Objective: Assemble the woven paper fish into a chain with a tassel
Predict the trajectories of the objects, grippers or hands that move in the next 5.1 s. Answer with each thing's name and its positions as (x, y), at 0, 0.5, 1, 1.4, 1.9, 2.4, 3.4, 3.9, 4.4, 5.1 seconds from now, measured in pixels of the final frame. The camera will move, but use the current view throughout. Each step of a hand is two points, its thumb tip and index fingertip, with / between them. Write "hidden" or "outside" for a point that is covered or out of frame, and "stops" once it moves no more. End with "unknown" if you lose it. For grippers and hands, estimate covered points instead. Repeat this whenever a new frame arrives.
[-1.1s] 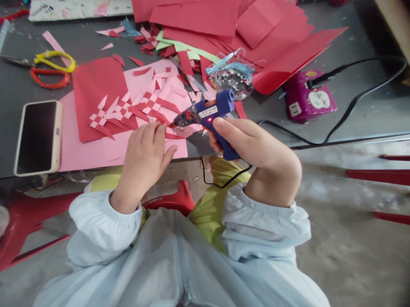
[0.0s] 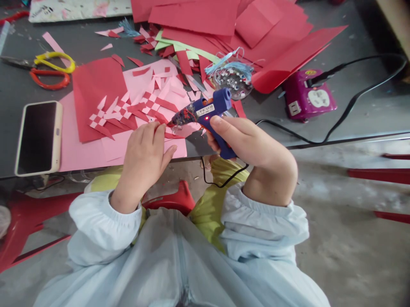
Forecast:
blue hot glue gun: (207, 113) (208, 114) (208, 113) (205, 117) (204, 117) (201, 115) (212, 115) (209, 114) (218, 114) (244, 102)
right hand: (205, 113)/(216, 148) (205, 113)/(214, 147) (206, 115)/(215, 147) (201, 126)/(216, 151) (198, 124)/(209, 149) (199, 122)/(214, 149) (206, 122)/(221, 149) (206, 122)/(221, 149) (212, 119)/(223, 148) (241, 106)/(243, 142)

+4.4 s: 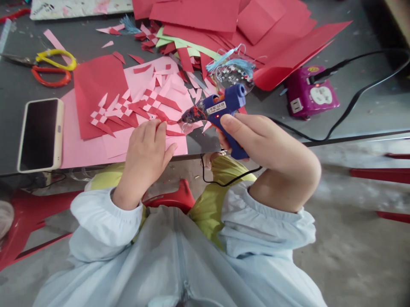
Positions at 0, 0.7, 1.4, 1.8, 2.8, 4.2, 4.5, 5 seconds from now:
blue hot glue gun: (219, 110) (245, 97) (249, 95) (247, 96) (243, 97) (250, 91) (285, 76) (305, 71)
red and pink woven paper fish: (168, 129) (168, 127) (166, 126) (164, 126) (169, 126) (164, 123) (155, 123) (155, 123)
left hand: (177, 145)/(167, 124) (175, 144)/(167, 122) (177, 142)/(169, 122) (181, 146)/(170, 122) (187, 145)/(169, 120) (164, 131)/(161, 116) (132, 125)/(140, 110) (144, 127)/(150, 112)
right hand: (213, 115)/(224, 145) (243, 102)/(244, 138) (251, 97)/(243, 137) (248, 98)/(243, 136) (245, 95)/(244, 139) (249, 91)/(244, 132) (288, 82)/(262, 123) (284, 84)/(281, 115)

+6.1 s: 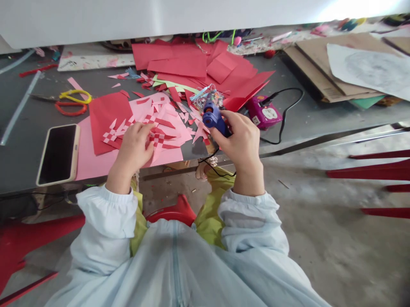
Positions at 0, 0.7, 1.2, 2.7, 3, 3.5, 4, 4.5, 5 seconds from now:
blue hot glue gun: (213, 118) (199, 120) (184, 130) (204, 126) (245, 128) (215, 135) (214, 130) (204, 141) (204, 141)
red and pink woven paper fish: (157, 137) (103, 141) (72, 155) (122, 158) (145, 143) (150, 152) (161, 158) (157, 165) (144, 168)
left hand: (151, 141)/(155, 130) (100, 133)/(92, 133) (65, 151)/(64, 151) (126, 154)/(124, 148) (145, 142)/(143, 132) (152, 148)/(152, 139) (161, 153)/(162, 145) (156, 161)/(163, 159) (150, 160)/(154, 160)
right hand: (213, 128)/(216, 115) (199, 131)/(201, 118) (188, 140)/(190, 126) (206, 137)/(208, 122) (238, 143)/(247, 128) (212, 144)/(223, 139) (207, 134)/(220, 128) (169, 144)/(175, 150) (193, 143)/(193, 148)

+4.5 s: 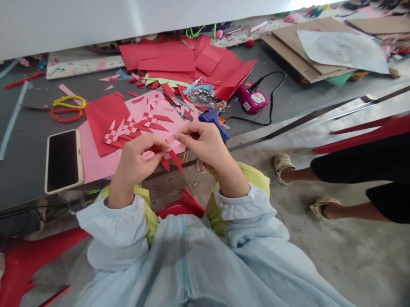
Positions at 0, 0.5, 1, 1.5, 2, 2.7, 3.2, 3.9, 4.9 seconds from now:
red and pink woven paper fish: (167, 153) (157, 156) (155, 155) (158, 154) (143, 140) (160, 140) (158, 138) (154, 138) (154, 138)
left hand: (162, 154)/(168, 150) (156, 154)/(160, 152) (151, 151)/(154, 149) (154, 150)/(156, 148) (139, 140)/(140, 137) (153, 141)/(157, 136) (156, 140)/(160, 138) (152, 139)/(156, 139) (152, 141)/(157, 140)
right hand: (172, 135)/(178, 141) (195, 131)/(194, 138) (191, 145)/(192, 146) (163, 166)/(168, 169) (175, 176)/(187, 181) (198, 134)/(200, 136) (175, 108)/(172, 104) (171, 110)/(171, 105) (170, 115)/(169, 111)

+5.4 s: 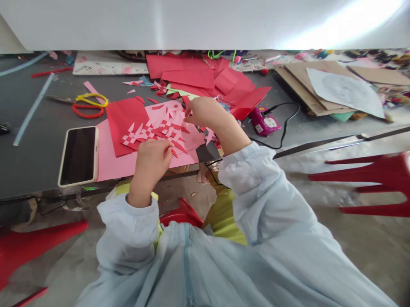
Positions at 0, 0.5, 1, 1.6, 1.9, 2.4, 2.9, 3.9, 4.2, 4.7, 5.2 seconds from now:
red and pink woven paper fish: (172, 148) (170, 149) (162, 146) (169, 143) (167, 139) (172, 138) stops
left hand: (169, 149)/(172, 152) (167, 152)/(172, 152) (163, 155)/(168, 155) (169, 151)/(176, 149) (168, 150)/(174, 149) (173, 148)/(176, 148) (173, 147)/(176, 147) (154, 138)/(158, 136) (155, 137)/(159, 137) (158, 136)/(160, 133) (167, 132)/(163, 129)
right hand: (188, 119)/(186, 117) (180, 117)/(177, 117) (162, 108)/(161, 106) (158, 102)/(156, 100) (169, 99)/(167, 98) (197, 111)/(197, 110) (187, 121)/(186, 121) (192, 123)/(192, 121) (192, 123)/(192, 121) (184, 124)/(183, 126) (172, 144)/(174, 139)

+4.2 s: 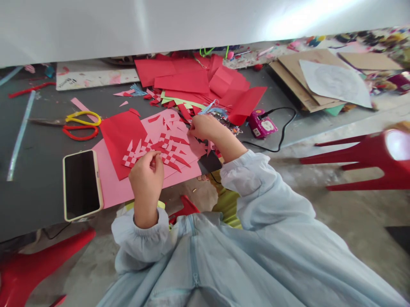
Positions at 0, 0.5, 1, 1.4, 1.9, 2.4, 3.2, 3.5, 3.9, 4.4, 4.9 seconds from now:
blue hot glue gun: (228, 147) (228, 147) (228, 147) (228, 147) (228, 147) (228, 147) (225, 145) (224, 144) (224, 145) (238, 141) (238, 139)
small pink paper strip: hidden hidden (173, 156) (174, 156) (178, 159) (170, 154) (171, 153) (175, 155) (170, 155) (152, 154) (196, 196)
left hand: (157, 157)/(161, 154) (161, 156)/(162, 151) (170, 154)/(164, 148) (163, 151)/(168, 153) (179, 161)/(177, 164) (170, 152)/(168, 153) (171, 154)/(169, 156) (174, 157)/(171, 158) (169, 157)/(171, 157) (152, 155)/(152, 157) (193, 196)/(189, 197)
right hand: (191, 132)/(190, 129) (185, 139)/(183, 140) (176, 164)/(177, 159) (180, 162)/(184, 153) (179, 163)/(185, 156) (195, 140)/(200, 140) (223, 152)/(233, 146) (222, 150)/(231, 146) (222, 151)/(230, 147) (231, 151)/(235, 142) (228, 151)/(229, 145)

